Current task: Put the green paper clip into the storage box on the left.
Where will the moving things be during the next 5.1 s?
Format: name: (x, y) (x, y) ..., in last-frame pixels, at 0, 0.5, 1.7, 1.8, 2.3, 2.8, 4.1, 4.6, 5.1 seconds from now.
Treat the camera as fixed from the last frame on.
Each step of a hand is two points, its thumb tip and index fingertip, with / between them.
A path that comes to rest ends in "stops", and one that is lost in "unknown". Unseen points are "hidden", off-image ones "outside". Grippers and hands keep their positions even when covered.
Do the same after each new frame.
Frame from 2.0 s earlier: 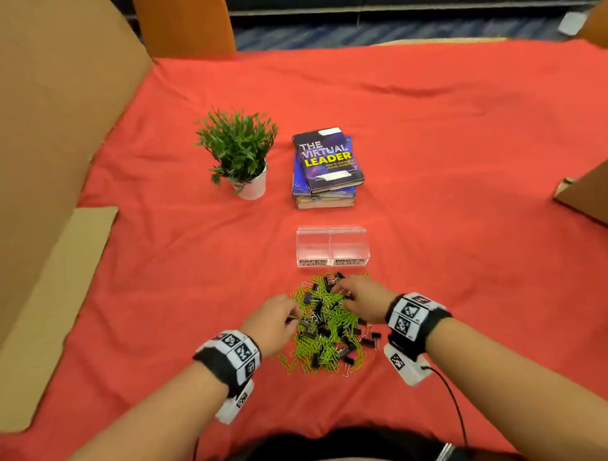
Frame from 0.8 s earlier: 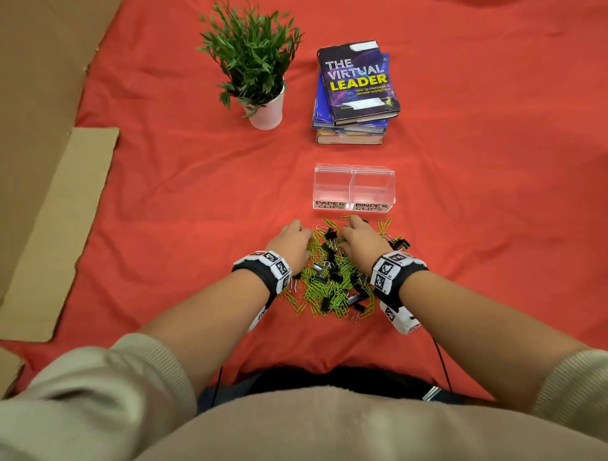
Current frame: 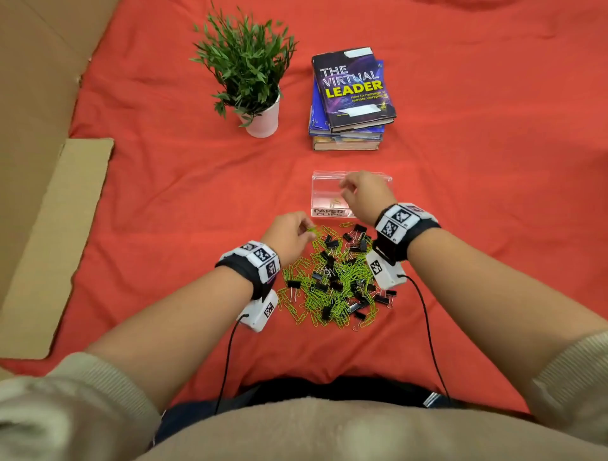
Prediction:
green paper clip: hidden hidden (378, 237) (378, 236) (342, 188) hidden hidden hidden hidden
left hand: (315, 233)/(314, 230) (339, 197)/(339, 188) (324, 239)/(324, 233) (334, 239)/(336, 231) (323, 249)/(324, 244) (319, 248)/(319, 248) (295, 270)/(281, 265) (289, 267)/(286, 260) (304, 224)/(309, 224)
right hand: (344, 187)/(340, 188) (357, 249)/(350, 244) (382, 239)/(380, 239) (382, 238)/(380, 238) (351, 188)/(349, 190) (341, 253)/(335, 247) (326, 259)/(328, 253) (339, 233)/(335, 229) (345, 192)/(339, 190)

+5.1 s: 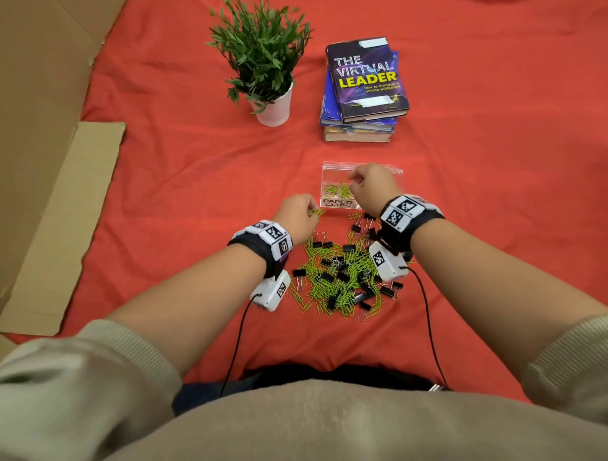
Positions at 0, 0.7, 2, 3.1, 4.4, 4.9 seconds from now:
left hand: (313, 214)/(318, 213) (311, 217)/(316, 215) (312, 252)/(310, 245) (335, 179)/(336, 183) (285, 255)/(293, 247) (306, 272)/(308, 251)
right hand: (355, 183)/(349, 181) (344, 238)/(339, 234) (337, 251)/(336, 249) (359, 244)/(348, 240) (327, 269)/(325, 255) (338, 258)/(325, 243)

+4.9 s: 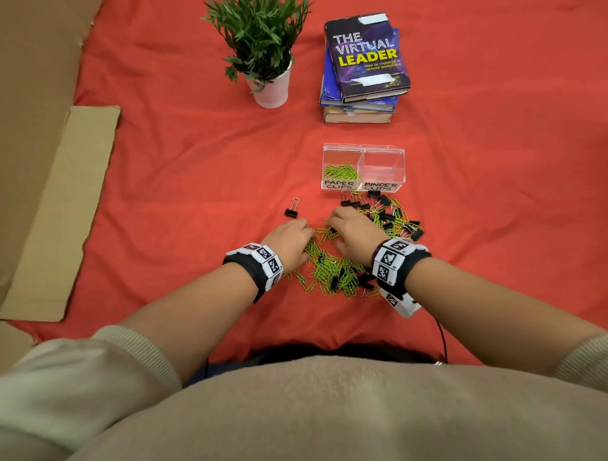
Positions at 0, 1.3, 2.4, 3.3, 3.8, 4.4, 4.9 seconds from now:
small bunch of green paper clips: hidden hidden hidden hidden (323, 230) (322, 249) (321, 250)
black binder clip: hidden hidden (287, 238) (301, 233) stops
left hand: (309, 254)/(311, 234) (325, 182)/(326, 182) (284, 240)/(288, 231) (283, 227)/(289, 222) (281, 229)/(287, 224) (287, 230)/(297, 227) (309, 247)/(305, 239)
right hand: (341, 239)/(327, 225) (351, 159)/(349, 157) (332, 252)/(327, 254) (319, 249)/(320, 245) (326, 234)/(319, 229) (317, 259)/(323, 246) (325, 255)/(325, 251)

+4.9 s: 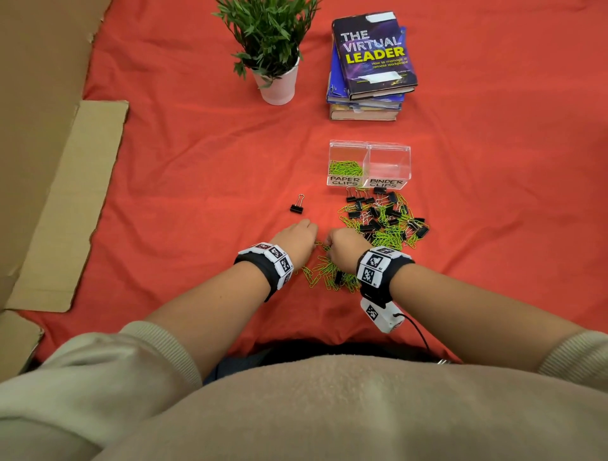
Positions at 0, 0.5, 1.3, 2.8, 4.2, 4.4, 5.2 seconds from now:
small bunch of green paper clips: (326, 245) (343, 234) (324, 256) hidden hidden hidden hidden
left hand: (314, 242)/(310, 234) (309, 237)/(311, 233) (294, 271)/(302, 260) (354, 177)/(356, 168) (311, 216)/(317, 208) (334, 235)/(343, 236) (350, 247)/(340, 237)
right hand: (330, 250)/(330, 247) (341, 228)/(338, 223) (322, 268)/(321, 254) (364, 242)/(360, 239) (372, 210)/(365, 211) (362, 218)/(361, 224) (365, 250)/(362, 237)

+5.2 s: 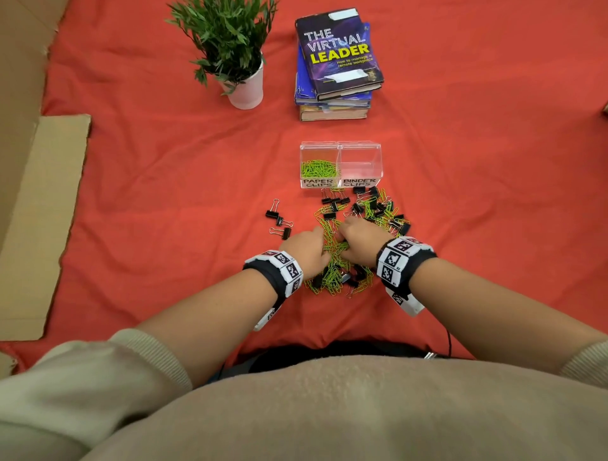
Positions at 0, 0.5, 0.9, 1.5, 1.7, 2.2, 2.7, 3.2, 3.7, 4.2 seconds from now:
left hand: (327, 249)/(317, 240) (327, 250)/(319, 240) (311, 245)/(306, 244) (305, 180)/(305, 179) (314, 163)/(313, 159) (315, 207)/(311, 196) (311, 212)/(313, 208) (315, 222)/(306, 209) (313, 220)/(310, 209) (303, 209)/(319, 203)
right hand: (343, 251)/(340, 238) (341, 233)/(347, 237) (332, 169)/(333, 174) (338, 184)/(329, 184) (343, 219)/(336, 213) (352, 208)/(343, 201) (355, 206)/(337, 189) (347, 207)/(351, 197) (348, 204)/(350, 207) (360, 189)/(354, 195)

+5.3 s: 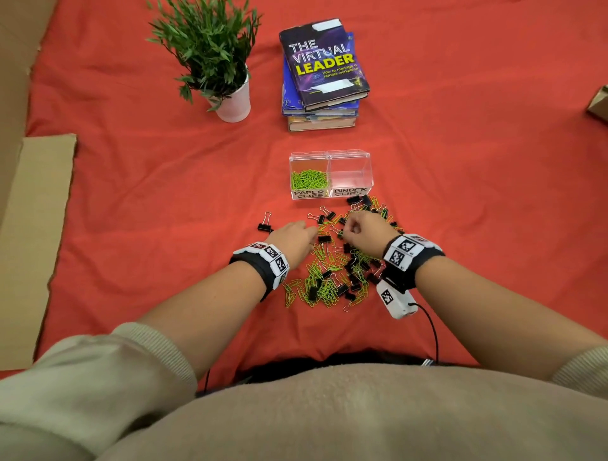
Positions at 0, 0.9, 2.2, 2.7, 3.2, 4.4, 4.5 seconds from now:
left hand: (312, 242)/(311, 237) (326, 235)/(316, 229) (312, 227)/(309, 227) (283, 220)/(301, 217) (307, 246)/(302, 243) (303, 244)/(305, 249) (308, 258)/(312, 257)
right hand: (348, 231)/(348, 235) (337, 232)/(338, 235) (335, 211)/(333, 218) (326, 226)/(326, 227) (328, 230)/(338, 237) (320, 252)/(318, 246) (322, 246)/(321, 245)

